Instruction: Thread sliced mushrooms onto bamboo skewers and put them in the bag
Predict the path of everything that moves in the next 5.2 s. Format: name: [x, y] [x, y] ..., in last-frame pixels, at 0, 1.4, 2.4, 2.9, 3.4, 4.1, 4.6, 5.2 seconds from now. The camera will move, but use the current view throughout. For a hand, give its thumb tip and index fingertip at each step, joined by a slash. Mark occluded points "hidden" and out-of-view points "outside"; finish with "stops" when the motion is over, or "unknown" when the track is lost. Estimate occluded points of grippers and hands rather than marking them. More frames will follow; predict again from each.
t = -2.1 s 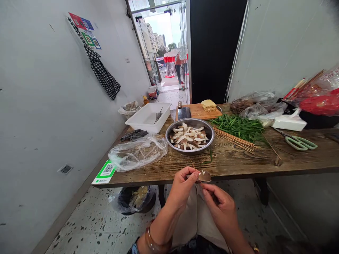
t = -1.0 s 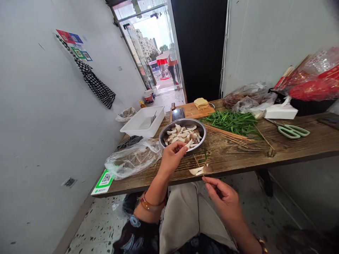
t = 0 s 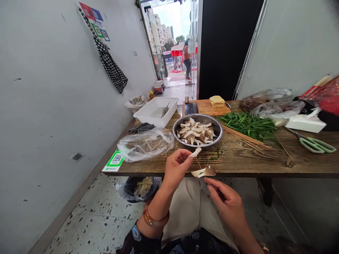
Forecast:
bamboo skewer with mushrooms: [203, 173] [203, 173] [209, 168] [217, 167] [216, 167] [207, 171] stops
oyster mushroom slice: [195, 152] [199, 157] [208, 163] hidden hidden hidden hidden hidden
oyster mushroom slice: hidden hidden hidden hidden [202, 138] [197, 153] [196, 159] [200, 166]
left hand: [194, 157]/[192, 156] [196, 159]/[195, 161] [200, 154]/[203, 154] [204, 134]/[200, 134] [204, 142]/[202, 139] [197, 153]/[196, 154] [197, 160]/[194, 162] [187, 144]/[189, 146]
right hand: [210, 187]/[204, 182] [210, 187]/[204, 182] [215, 182]/[210, 178] [222, 182]/[217, 177] [223, 182]/[217, 177] [214, 186]/[208, 181] [211, 186]/[205, 181] [213, 187]/[207, 183]

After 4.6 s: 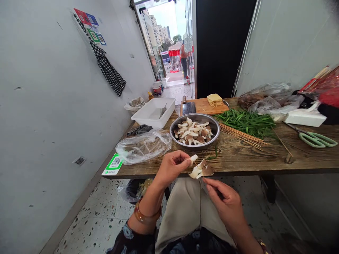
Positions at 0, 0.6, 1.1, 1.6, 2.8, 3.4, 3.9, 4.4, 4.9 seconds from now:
bamboo skewer with mushrooms: [202, 172] [204, 171] [211, 167] [210, 166] [201, 169] [202, 170] [201, 170] [195, 165] [195, 169]
oyster mushroom slice: [192, 160] [197, 166] [203, 163] [202, 162] hidden hidden hidden hidden hidden
oyster mushroom slice: hidden hidden hidden [183, 130] [195, 152] [197, 156] [197, 158] [193, 156] [193, 159]
left hand: [193, 161]/[191, 163] [183, 145]/[185, 147] [187, 133]/[187, 134] [186, 132]/[185, 133] [191, 156]/[188, 155] [190, 161]/[193, 161] [186, 153]/[193, 154] [189, 156]/[193, 157] [191, 160]/[194, 160]
right hand: [208, 186]/[202, 182] [210, 188]/[205, 184] [217, 183]/[212, 180] [216, 182]/[211, 178] [208, 185]/[203, 181] [210, 186]/[204, 182] [207, 185]/[202, 181] [203, 186]/[198, 183] [203, 186]/[199, 187]

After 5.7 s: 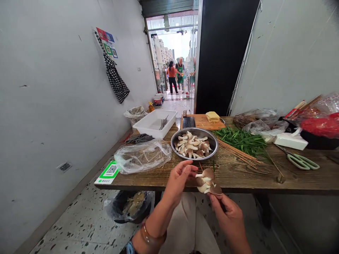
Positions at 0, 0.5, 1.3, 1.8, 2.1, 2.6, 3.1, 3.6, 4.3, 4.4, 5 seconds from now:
bamboo skewer with mushrooms: [208, 185] [215, 182] [217, 184] [209, 188] [207, 188] [205, 188] [205, 189] [204, 190] [200, 190] [201, 189] [199, 186]
oyster mushroom slice: [207, 174] [215, 172] [217, 174] [208, 177] [206, 178] [204, 178] [204, 179] [203, 180] hidden hidden hidden
oyster mushroom slice: hidden hidden [190, 143] [188, 161] [185, 165] [192, 168] [192, 167] [191, 171] [193, 179] [194, 178] hidden
left hand: [192, 165]/[194, 163] [196, 149]/[196, 146] [191, 143]/[188, 143] [187, 161]/[186, 159] [186, 161]/[184, 152] [195, 169]/[197, 165] [192, 166]/[194, 163] [192, 168]/[194, 166] [196, 179]/[195, 180] [193, 176]/[195, 175] [196, 173]/[196, 173]
right hand: [211, 196]/[209, 203] [218, 195]/[214, 198] [222, 198]/[216, 200] [214, 201]/[210, 206] [212, 202]/[208, 205] [210, 201]/[206, 203] [211, 202]/[207, 207] [210, 203]/[206, 206] [206, 203]/[204, 210] [206, 202]/[203, 208] [206, 203]/[201, 201]

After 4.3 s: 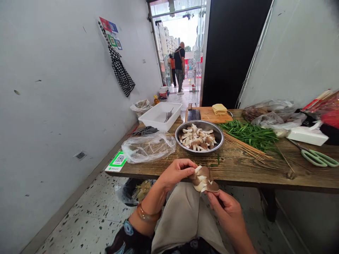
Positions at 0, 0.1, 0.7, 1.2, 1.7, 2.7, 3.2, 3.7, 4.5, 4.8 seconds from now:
bamboo skewer with mushrooms: [203, 181] [204, 181] [202, 178] [209, 174] [215, 172] [208, 174] [207, 175] stops
oyster mushroom slice: hidden hidden hidden hidden hidden [202, 150] [199, 151] [199, 154] [198, 157] [200, 158]
left hand: [199, 171]/[198, 172] [196, 167]/[198, 167] [199, 165]/[199, 165] [202, 160]/[203, 161] [196, 142]/[195, 142] [204, 144]/[205, 145] [201, 157]/[198, 145] [197, 155]/[195, 156] [199, 159]/[195, 158] [198, 163]/[196, 161]
right hand: [209, 194]/[206, 200] [208, 193]/[206, 198] [208, 193]/[203, 192] [214, 191]/[208, 188] [221, 188]/[215, 184] [217, 191]/[211, 188] [214, 192]/[209, 188] [213, 194]/[208, 192] stops

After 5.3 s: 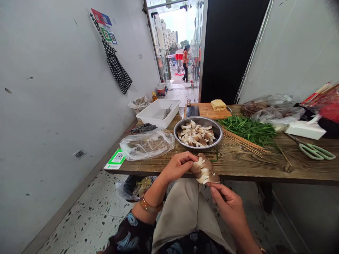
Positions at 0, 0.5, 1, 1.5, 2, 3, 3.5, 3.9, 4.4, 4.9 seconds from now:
bamboo skewer with mushrooms: [204, 172] [203, 169] [204, 171] [209, 169] [213, 166] [218, 165] [214, 167] [204, 169] stops
oyster mushroom slice: hidden hidden hidden hidden hidden [183, 131] [183, 137] [193, 145] [194, 152] [190, 152]
left hand: [197, 163]/[198, 163] [199, 157]/[202, 164] [200, 159]/[201, 168] [198, 153]/[203, 156] [184, 133]/[185, 133] [185, 126]/[185, 126] [186, 130]/[185, 132] [195, 141]/[195, 146] [197, 154]/[198, 153] [192, 153]/[194, 156]
right hand: [211, 188]/[206, 187] [209, 186]/[205, 183] [211, 188]/[206, 187] [214, 184]/[210, 187] [219, 180]/[213, 179] [223, 177]/[217, 178] [219, 181]/[214, 180] [211, 184]/[206, 185] stops

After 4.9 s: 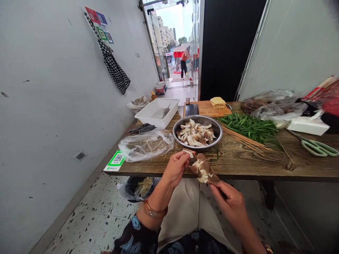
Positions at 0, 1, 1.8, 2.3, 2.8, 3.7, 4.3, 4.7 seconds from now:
bamboo skewer with mushrooms: [204, 171] [202, 174] [203, 177] [203, 177] [202, 178] [198, 175] stops
oyster mushroom slice: [190, 153] [190, 156] [189, 159] [189, 160] [188, 162] hidden hidden hidden
left hand: [191, 154]/[193, 157] [188, 153]/[188, 151] [188, 158]/[187, 157] [189, 159]/[188, 159] [188, 161]/[188, 162] [191, 162]/[192, 160] [193, 163]/[190, 165] [194, 165]/[190, 167]
right hand: [212, 187]/[206, 187] [210, 189]/[205, 192] [211, 192]/[206, 192] [211, 193]/[206, 193] [210, 192]/[206, 194] [205, 190]/[202, 190] [202, 190]/[199, 190] [201, 189]/[199, 192]

